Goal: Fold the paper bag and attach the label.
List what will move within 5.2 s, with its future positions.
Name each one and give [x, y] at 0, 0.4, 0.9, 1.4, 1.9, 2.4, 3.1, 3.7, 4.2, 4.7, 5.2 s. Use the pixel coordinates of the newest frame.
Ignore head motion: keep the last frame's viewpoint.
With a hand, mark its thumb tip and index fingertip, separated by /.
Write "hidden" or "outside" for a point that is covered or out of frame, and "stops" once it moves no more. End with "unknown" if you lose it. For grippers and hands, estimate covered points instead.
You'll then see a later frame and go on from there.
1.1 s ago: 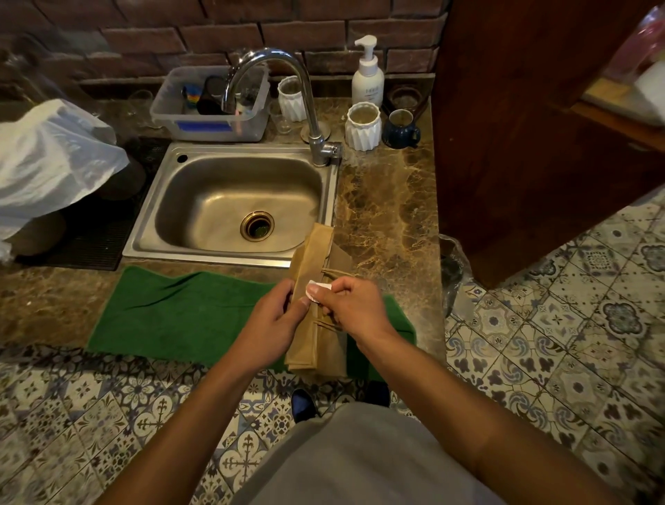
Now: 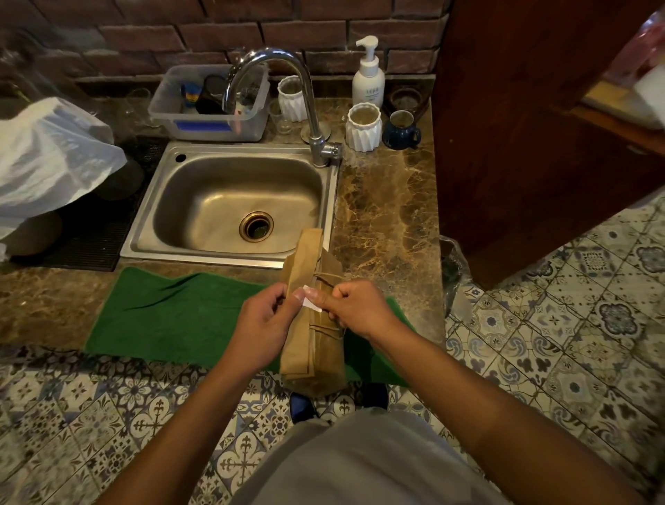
brown paper bag: [313, 314] [304, 316] [314, 328] [317, 318] [316, 316] [311, 314] [315, 317] [314, 312] stops
left hand: [300, 289]/[306, 305] [300, 291]/[295, 309] [320, 293]/[313, 297] [319, 291]/[308, 292] [318, 292]/[309, 292] [313, 297]/[302, 286] [316, 301]/[302, 296] [316, 303]/[292, 285] [318, 304]/[290, 279] [314, 303]/[292, 269] [269, 289]/[263, 279]
right hand: [305, 290]/[331, 312] [313, 284]/[321, 316] [309, 297]/[315, 283] [320, 305]/[329, 290] [316, 315]/[315, 288] [318, 309]/[315, 284] [313, 304]/[314, 288] [314, 295]/[317, 283] [312, 300]/[318, 276] [320, 303]/[318, 271] [323, 300]/[333, 272]

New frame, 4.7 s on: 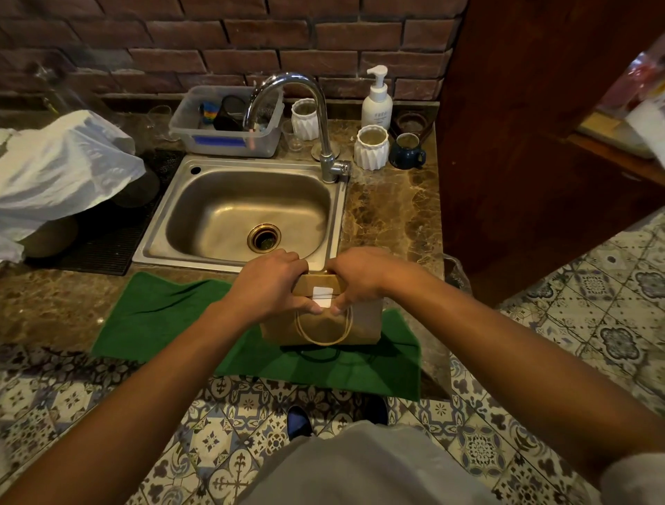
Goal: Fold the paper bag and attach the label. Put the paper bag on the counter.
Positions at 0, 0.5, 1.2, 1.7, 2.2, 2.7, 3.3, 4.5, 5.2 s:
brown paper bag: [322, 313] [321, 314] [327, 309] [366, 300] [427, 391] outside hidden hidden hidden
white sticker label: [322, 297] [325, 297] [329, 294] [374, 279] [451, 381] outside hidden hidden hidden
left hand: [324, 309]/[304, 276] [283, 293]/[276, 284] [291, 287]/[288, 276] [324, 252]/[322, 256] [414, 318]/[414, 318] outside unknown
right hand: [329, 309]/[328, 279] [333, 306]/[343, 280] [364, 289]/[366, 282] [431, 278]/[427, 274] [526, 438]/[522, 421] outside unknown

